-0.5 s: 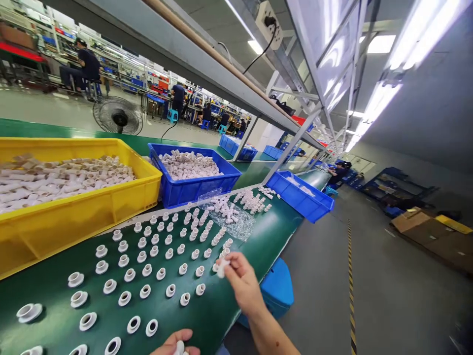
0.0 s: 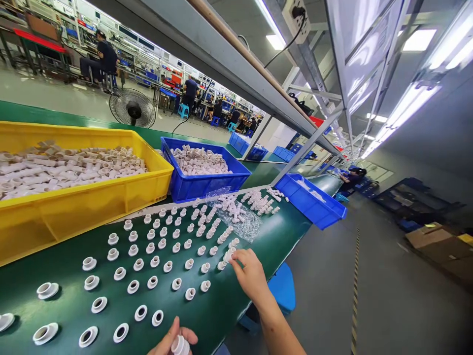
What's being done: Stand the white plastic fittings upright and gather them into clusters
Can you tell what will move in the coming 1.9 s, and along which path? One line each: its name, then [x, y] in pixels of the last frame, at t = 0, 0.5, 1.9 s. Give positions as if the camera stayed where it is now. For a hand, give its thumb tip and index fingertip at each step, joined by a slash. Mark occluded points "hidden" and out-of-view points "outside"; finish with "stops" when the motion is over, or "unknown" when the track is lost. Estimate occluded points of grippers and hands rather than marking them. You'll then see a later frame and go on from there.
white plastic fitting: [229, 255] [228, 253] [220, 241]
right hand: [234, 259]/[231, 261] [228, 262]/[228, 268] [222, 244]/[218, 239]

